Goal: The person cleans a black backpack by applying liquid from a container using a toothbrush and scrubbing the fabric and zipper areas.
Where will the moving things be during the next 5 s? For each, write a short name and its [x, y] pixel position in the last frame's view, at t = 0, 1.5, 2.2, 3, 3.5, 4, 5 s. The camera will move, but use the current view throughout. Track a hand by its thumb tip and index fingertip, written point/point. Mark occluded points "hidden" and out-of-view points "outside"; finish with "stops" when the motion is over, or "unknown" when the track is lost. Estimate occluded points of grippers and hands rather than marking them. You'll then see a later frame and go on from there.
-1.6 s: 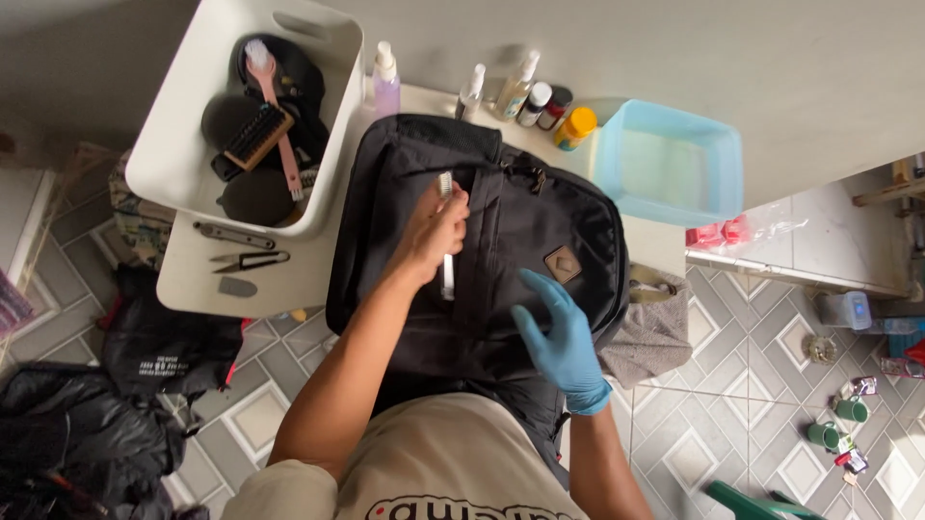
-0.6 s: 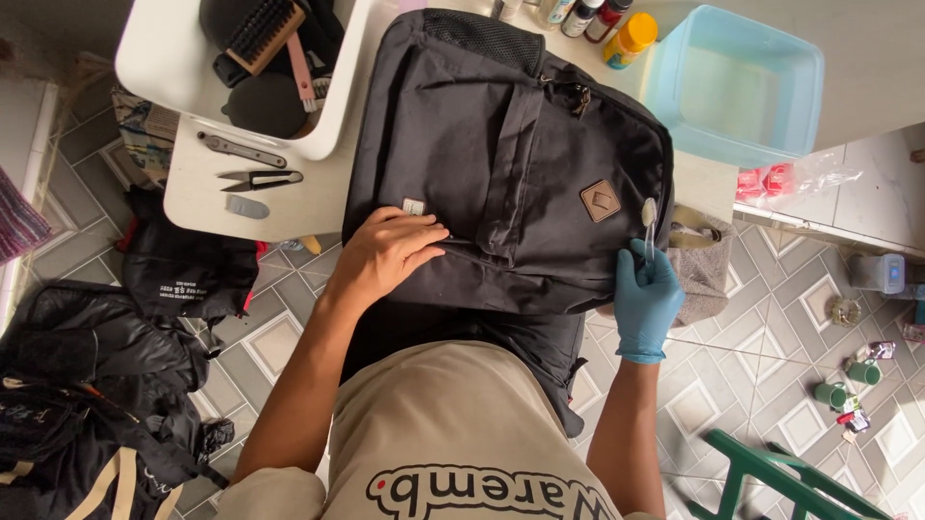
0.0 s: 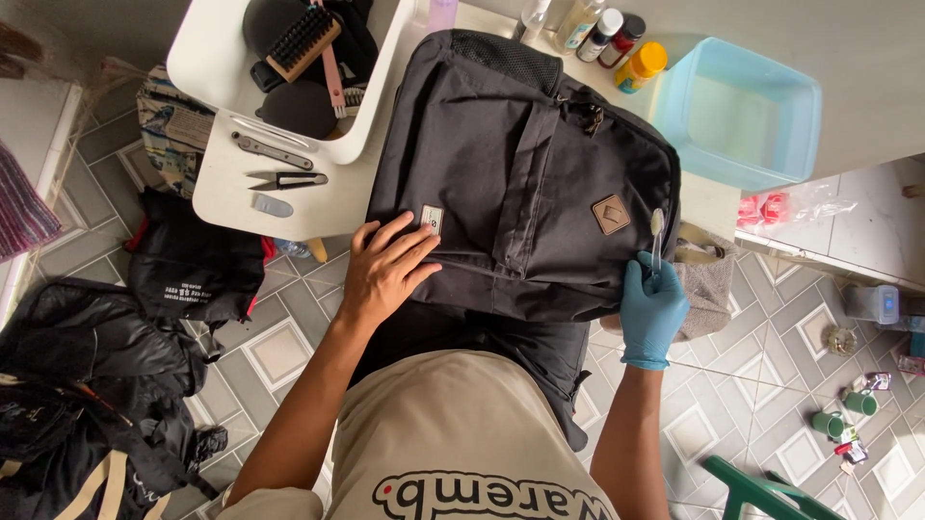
white toothbrush: [656, 254] [629, 167] [541, 203] [465, 172] [488, 135] [509, 118] [403, 167]
black backpack: [523, 181] [529, 167] [537, 164] [529, 165] [519, 166] [511, 167] [509, 169]
left hand: [441, 266]/[439, 240] [449, 163]/[453, 167] [433, 168]/[402, 160] [379, 191]/[377, 165] [406, 238]/[384, 198] [391, 250]/[385, 238] [423, 258]/[407, 218]
right hand: [631, 268]/[640, 259] [608, 182]/[626, 189] [545, 203]/[532, 187] [471, 173]/[457, 160] [487, 152]/[471, 151] [500, 141]/[482, 142] [369, 202]/[388, 166]

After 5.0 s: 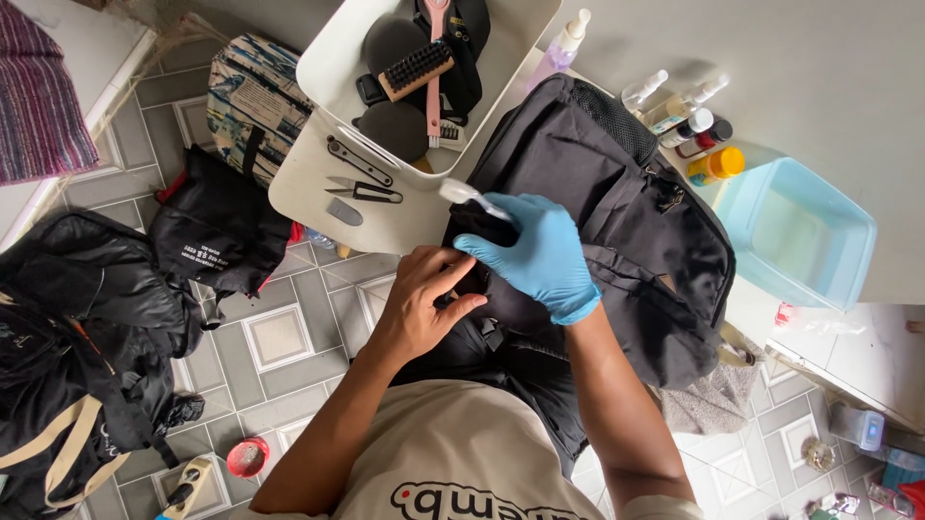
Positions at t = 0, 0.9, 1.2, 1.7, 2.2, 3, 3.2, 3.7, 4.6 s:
white toothbrush: [491, 211] [501, 179] [597, 232] [673, 260] [695, 256] [665, 280] [667, 279] [699, 255] [579, 233]
black backpack: [593, 238] [600, 234] [604, 229] [602, 231] [613, 233] [602, 240] [602, 241] [599, 242] [615, 240]
left hand: [485, 300]/[479, 258] [485, 235]/[457, 239] [486, 225]/[458, 243] [496, 225]/[470, 213] [531, 269]/[530, 207] [526, 257]/[528, 206] [525, 257]/[527, 207] [525, 255]/[523, 208] [488, 255]/[499, 208]
right hand: [451, 236]/[476, 205] [490, 176]/[483, 187] [589, 229]/[577, 224] [672, 262]/[664, 278] [692, 264]/[709, 242] [664, 293]/[671, 264] [664, 292]/[671, 262] [695, 272]/[689, 260] [575, 245]/[567, 232]

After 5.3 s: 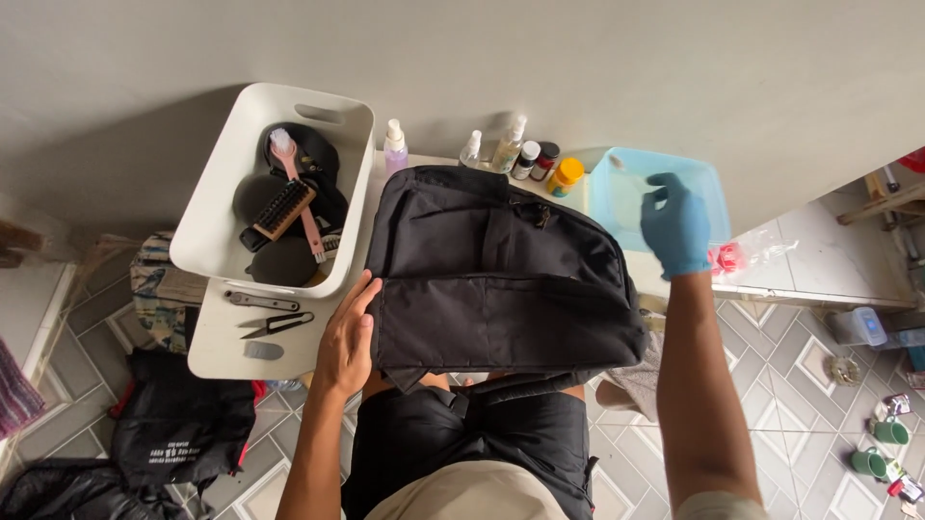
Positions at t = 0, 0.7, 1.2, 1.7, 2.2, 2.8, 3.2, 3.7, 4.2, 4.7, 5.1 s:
white toothbrush: [646, 182] [542, 258] [406, 302] [397, 323] [409, 342] [409, 311] [394, 292] [406, 287] [424, 298] [460, 319] [467, 342]
black backpack: [499, 274] [477, 278] [470, 280] [465, 281] [464, 281] [478, 275] [478, 280] [482, 277] [481, 278] [484, 273] [485, 270]
left hand: [367, 315]/[379, 281] [342, 306]/[372, 277] [330, 300]/[369, 277] [331, 299]/[370, 277] [332, 300]/[370, 276] [388, 341]/[368, 276] [394, 350]/[355, 273] [394, 344]/[369, 292] [369, 317]/[368, 291] [370, 305]/[377, 278] [368, 306]/[383, 277]
right hand: [645, 197]/[644, 187] [550, 257]/[537, 243] [424, 311]/[416, 306] [412, 327]/[404, 326] [426, 347]/[418, 346] [424, 319]/[415, 315] [408, 296]/[400, 294] [418, 292]/[409, 285] [439, 305]/[428, 298] [472, 329]/[463, 323] [482, 350]/[472, 348]

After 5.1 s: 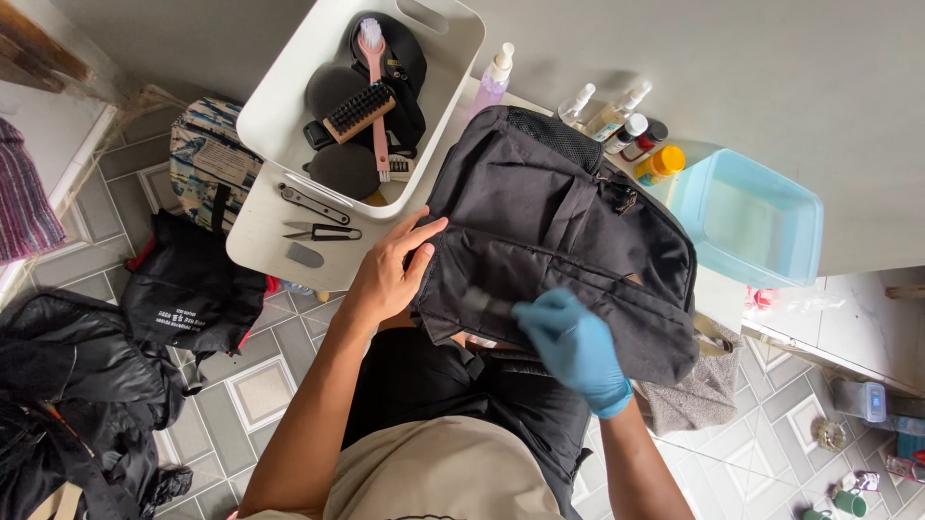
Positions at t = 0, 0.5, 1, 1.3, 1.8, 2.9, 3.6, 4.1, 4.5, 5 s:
white toothbrush: [510, 309] [530, 282] [706, 253] [739, 251] [537, 319] [525, 329] [461, 317] [535, 335] [588, 296] [742, 234]
black backpack: [558, 243] [558, 246] [563, 249] [567, 253] [560, 247] [559, 249] [558, 248] [560, 246] [564, 249] [573, 261]
right hand: [523, 322]/[514, 317] [540, 296]/[535, 286] [698, 239]/[703, 242] [745, 254]/[744, 243] [553, 331]/[545, 320] [541, 334]/[534, 327] [476, 327]/[468, 320] [551, 344]/[546, 334] [598, 314]/[596, 299] [739, 250]/[738, 240]

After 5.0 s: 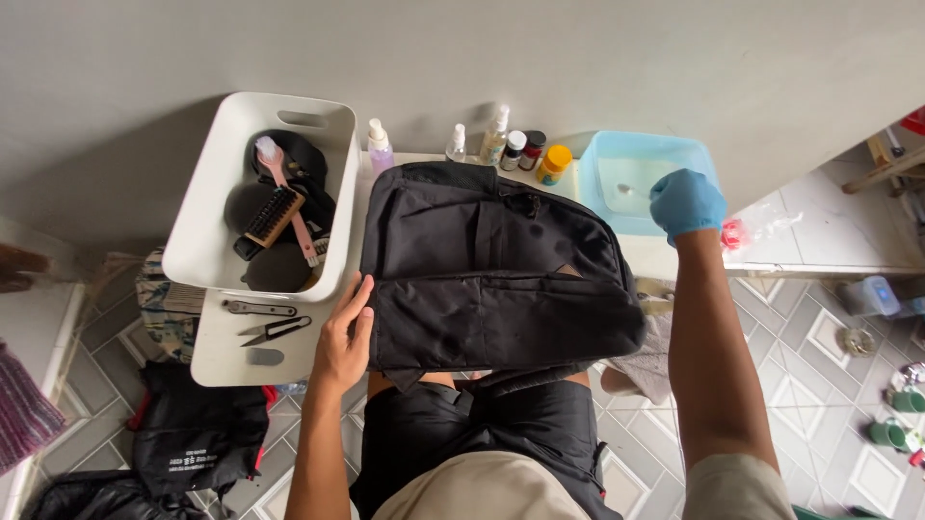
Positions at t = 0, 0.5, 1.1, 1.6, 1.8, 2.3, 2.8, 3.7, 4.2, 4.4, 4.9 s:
white toothbrush: [650, 195] [465, 336] [446, 319] [422, 302] [408, 311] [396, 293] [414, 321] [500, 303] [511, 298] [507, 308] [474, 295]
black backpack: [497, 274] [494, 269] [489, 268] [488, 266] [487, 265] [485, 269] [481, 266] [479, 262] [486, 262] stops
left hand: [366, 307]/[371, 274] [364, 304]/[369, 273] [362, 306]/[367, 273] [363, 306]/[367, 273] [364, 307]/[366, 273] [365, 308]/[342, 272] [360, 305]/[366, 279] stops
right hand: [654, 210]/[650, 201] [483, 341]/[475, 334] [458, 327]/[450, 319] [435, 313]/[427, 303] [423, 321]/[412, 310] [412, 298]/[402, 292] [431, 324]/[421, 319] [515, 316]/[507, 304] [527, 310]/[519, 301] [519, 316]/[510, 307] [489, 308]/[483, 296]

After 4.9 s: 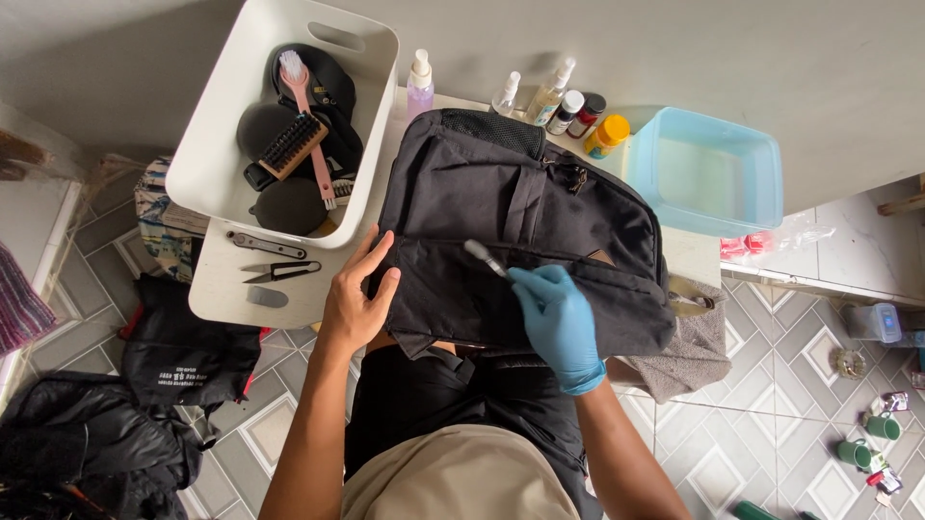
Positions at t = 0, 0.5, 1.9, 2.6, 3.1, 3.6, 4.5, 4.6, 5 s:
white toothbrush: [502, 270] [514, 328] [717, 201] [562, 330] [566, 349] [619, 380] [542, 364] [596, 345] [669, 297]
black backpack: [523, 240] [519, 238] [525, 243] [525, 246] [521, 252] [521, 257] stops
right hand: [515, 286]/[511, 273] [532, 336]/[521, 323] [730, 215]/[729, 204] [578, 351]/[571, 333] [575, 370]/[571, 350] [613, 403]/[619, 387] [552, 380]/[546, 366] [606, 363]/[600, 347] [672, 309]/[672, 296]

